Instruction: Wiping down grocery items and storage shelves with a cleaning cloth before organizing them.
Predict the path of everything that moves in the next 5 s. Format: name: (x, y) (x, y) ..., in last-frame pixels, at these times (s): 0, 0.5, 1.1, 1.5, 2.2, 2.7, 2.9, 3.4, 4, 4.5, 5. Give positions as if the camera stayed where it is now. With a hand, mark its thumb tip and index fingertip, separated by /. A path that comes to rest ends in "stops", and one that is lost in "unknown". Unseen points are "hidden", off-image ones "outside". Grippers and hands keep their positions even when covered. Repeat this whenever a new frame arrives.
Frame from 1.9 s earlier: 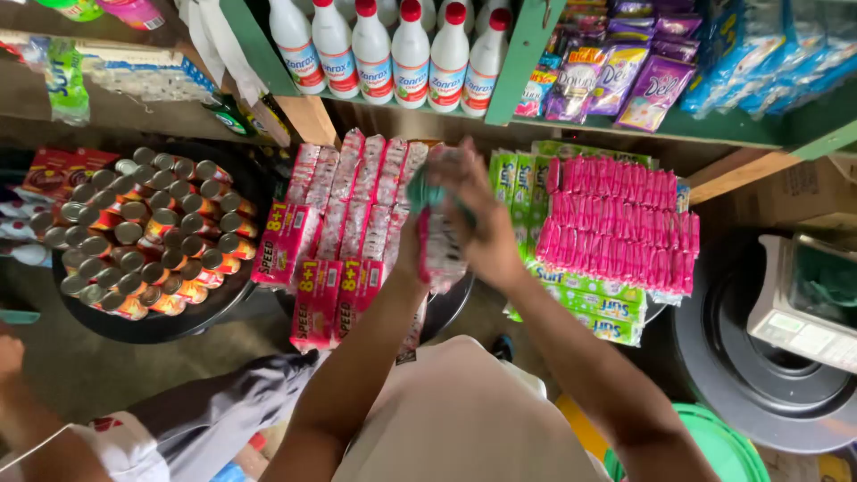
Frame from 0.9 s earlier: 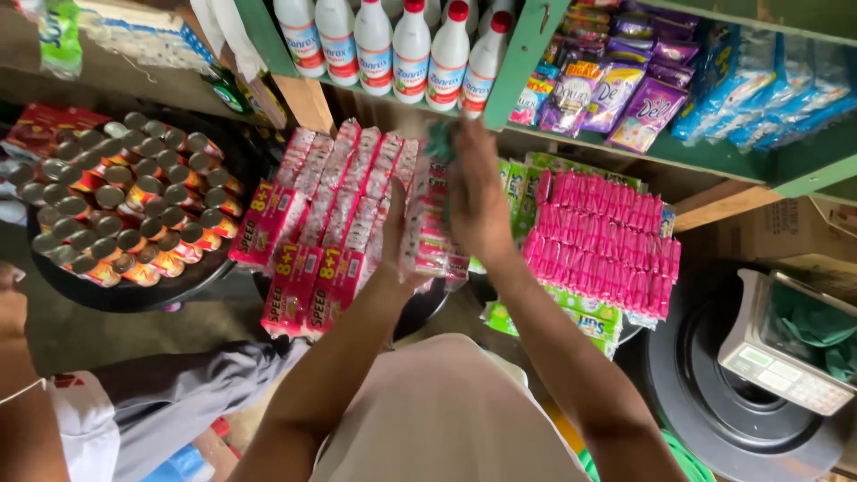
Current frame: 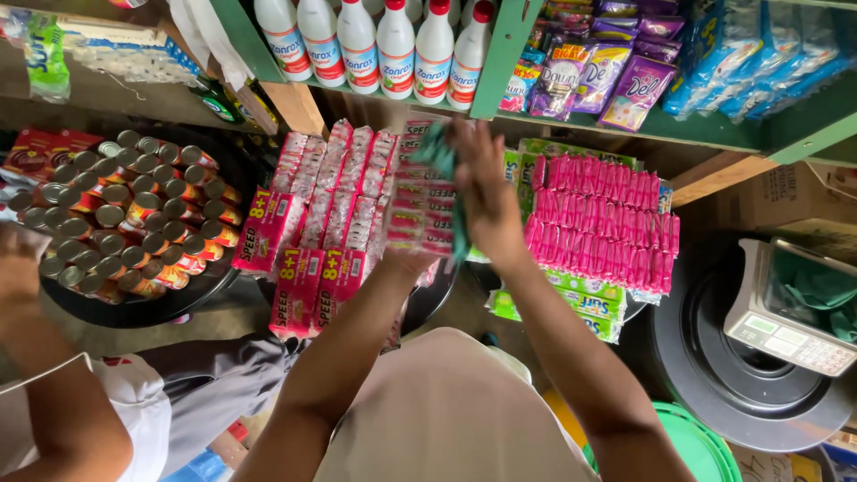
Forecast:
pink and white detergent bar multipack: (422, 190) (430, 191) (424, 165) (434, 183) (445, 186) (467, 231) (454, 233) (411, 248) (378, 162) outside outside
green cleaning cloth: (445, 167) (480, 156) (505, 194) (433, 220) (526, 213) (476, 188) (492, 218) (464, 238) (490, 240) (474, 2) outside
left hand: (400, 174)/(442, 152) (428, 176)/(460, 148) (377, 146)/(425, 130) (403, 154)/(442, 154) (433, 167)/(453, 160) (483, 251)/(473, 175) (472, 250)/(459, 174) (409, 236)/(394, 181) (353, 125)/(354, 91) outside outside
right hand: (461, 173)/(462, 132) (483, 178)/(489, 140) (495, 205)/(502, 182) (484, 244)/(446, 211) (552, 213)/(542, 181) (518, 202)/(489, 179) (524, 200)/(486, 192) (481, 217)/(473, 209) (400, 242)/(378, 197) (438, 1)/outside outside

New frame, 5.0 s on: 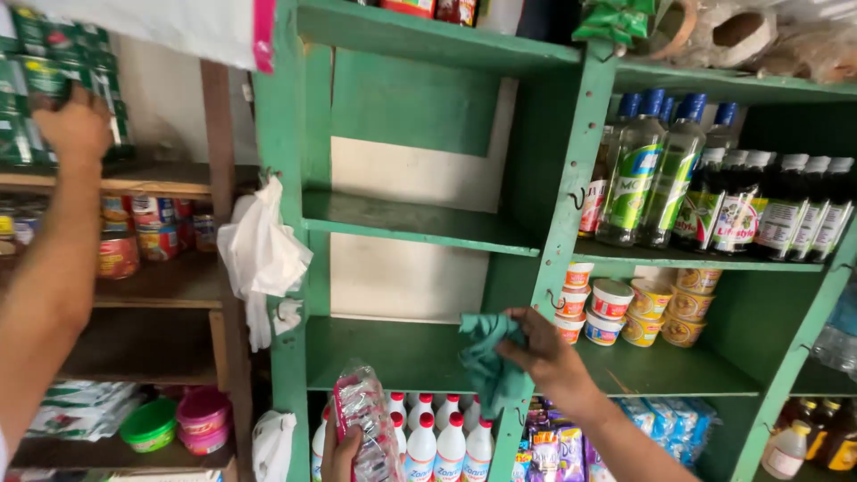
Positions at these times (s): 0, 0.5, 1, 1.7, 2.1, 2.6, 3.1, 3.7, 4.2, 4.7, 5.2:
pink and white detergent bar multipack: (367, 428) (422, 364) (452, 343) (448, 341) (445, 347) (448, 370) (449, 358) (448, 347) (444, 348) (439, 345) (430, 358)
green cleaning cloth: (493, 359) (523, 217) (520, 100) (489, 150) (490, 219) (502, 124) (459, 169) (408, 224) (418, 233) (476, 246) (414, 233)
left hand: (357, 428)/(348, 390) (410, 342)/(406, 326) (432, 322)/(426, 327) (432, 322)/(423, 324) (427, 324)/(421, 324) (430, 354)/(424, 352) (433, 338)/(423, 338) (434, 327)/(426, 324) (432, 327)/(427, 324) (426, 326)/(418, 322) (420, 325)/(413, 322)
right hand: (498, 346)/(500, 316) (537, 199)/(539, 178) (498, 163)/(505, 118) (486, 195)/(482, 169) (516, 234)/(512, 235) (513, 143)/(512, 139) (490, 250)/(496, 252) (407, 227)/(395, 226) (432, 236)/(426, 232) (440, 232)/(450, 234) (316, 213)/(316, 218)

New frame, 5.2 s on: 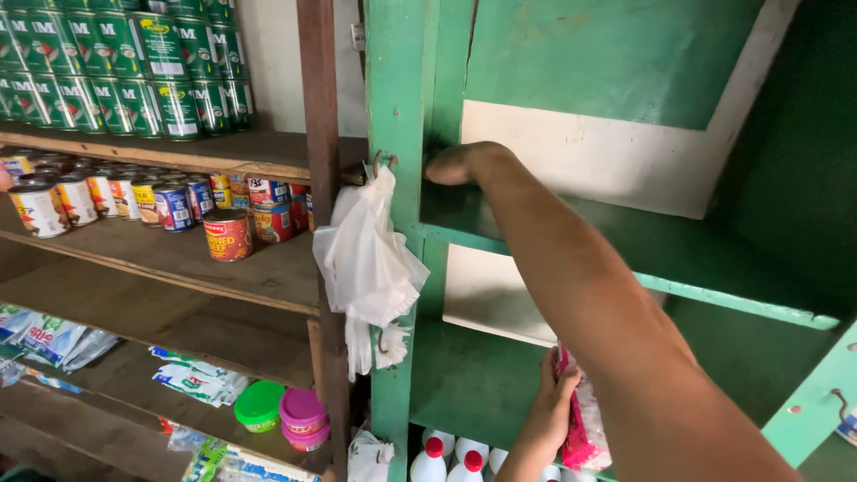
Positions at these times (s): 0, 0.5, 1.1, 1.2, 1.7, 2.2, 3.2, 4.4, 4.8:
pink and white detergent bar multipack: (581, 418) (588, 398) (591, 402) (583, 403) hidden hidden (587, 397) (739, 427) (829, 299)
green cleaning cloth: (582, 230) (425, 214) (623, 253) (650, 254) (443, 43) (454, 49) (489, 65) outside (795, 463)
left hand: (570, 366)/(558, 344) (576, 369)/(572, 349) (576, 370)/(572, 350) (570, 374)/(566, 354) (559, 372)/(535, 344) (548, 364)/(531, 341) (571, 366)/(570, 346) (721, 450)/(598, 300) (796, 218)/(740, 169)
right hand: (426, 175)/(429, 176) (434, 217)/(411, 187) (631, 280)/(617, 235) (640, 254)/(634, 230) (467, 12)/(469, 10) unknown

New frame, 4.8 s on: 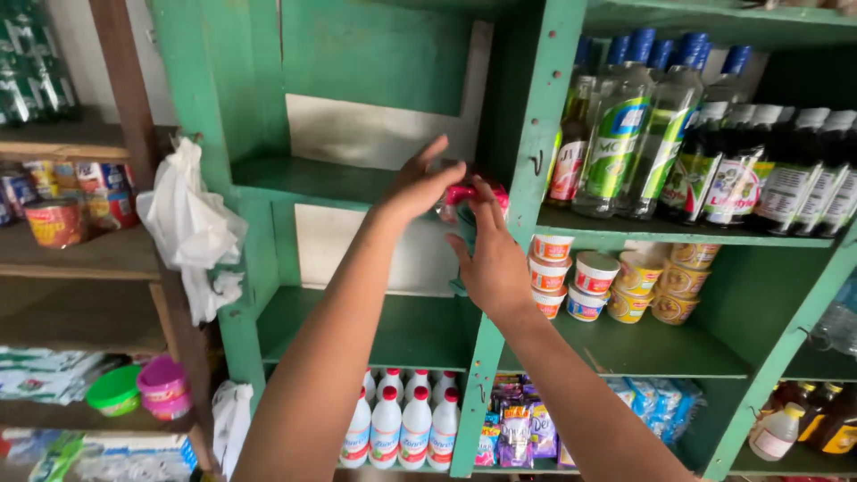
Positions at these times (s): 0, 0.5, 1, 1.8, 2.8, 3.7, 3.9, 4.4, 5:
pink and white detergent bar multipack: (475, 198) (485, 185) (491, 188) hidden hidden hidden hidden hidden hidden
green cleaning cloth: (462, 274) (467, 244) (465, 271) (493, 348) outside outside outside outside outside
left hand: (461, 163)/(446, 147) (480, 198)/(474, 162) (477, 201)/(472, 163) unknown
right hand: (457, 240)/(477, 199) (463, 245)/(469, 228) (463, 282)/(467, 264) (487, 328)/(495, 302) outside outside outside outside outside

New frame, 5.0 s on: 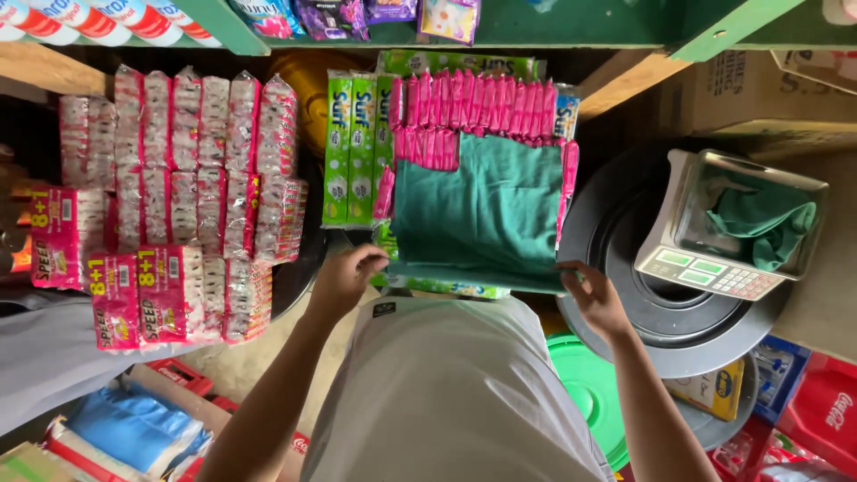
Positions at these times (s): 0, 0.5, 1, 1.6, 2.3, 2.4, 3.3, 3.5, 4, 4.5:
green cleaning cloth: (478, 217) (477, 193) (473, 195) (476, 206) (472, 221) (472, 221) (482, 201) (483, 199) (475, 185) (478, 187)
left hand: (386, 262)/(383, 260) (396, 184)/(392, 184) (383, 210)/(381, 209) (383, 253)/(382, 251) (382, 291)/(382, 287) (382, 292)/(382, 288) (372, 202)/(370, 197) (372, 178)/(370, 173) (382, 129)/(379, 128) (402, 232)/(399, 214)
right hand: (563, 276)/(556, 270) (564, 197)/(563, 197) (525, 244)/(529, 234) (522, 274)/(534, 261) (554, 311)/(549, 299) (552, 313)/(549, 301) (597, 218)/(596, 212) (592, 195)/(593, 188) (575, 144)/(581, 136) (543, 243)/(553, 220)

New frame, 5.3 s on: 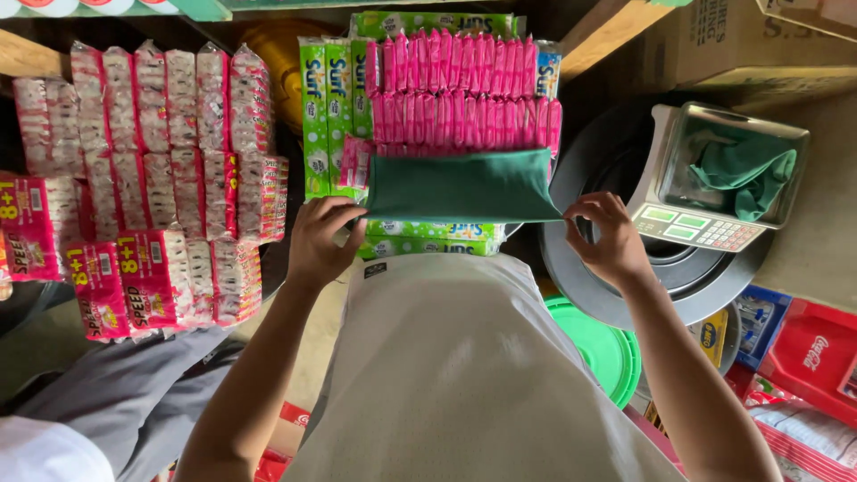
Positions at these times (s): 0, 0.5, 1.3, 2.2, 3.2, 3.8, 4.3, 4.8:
green cleaning cloth: (462, 187) (465, 187) (462, 140) (464, 133) (462, 125) (462, 125) (462, 127) (467, 123)
left hand: (362, 222)/(362, 211) (363, 150)/(361, 148) (364, 88)/(356, 92) (376, 86)/(373, 79) (226, 104)/(278, 77) (47, 160)/(71, 72) (378, 76)/(354, 56) (388, 78)/(376, 72)
right hand: (570, 226)/(570, 216) (573, 158)/(575, 153) (562, 96)/(563, 94) (555, 99)/(558, 96) (559, 102)/(558, 98) (556, 108)/(553, 102) (547, 94)/(554, 88) (561, 93)/(567, 89)

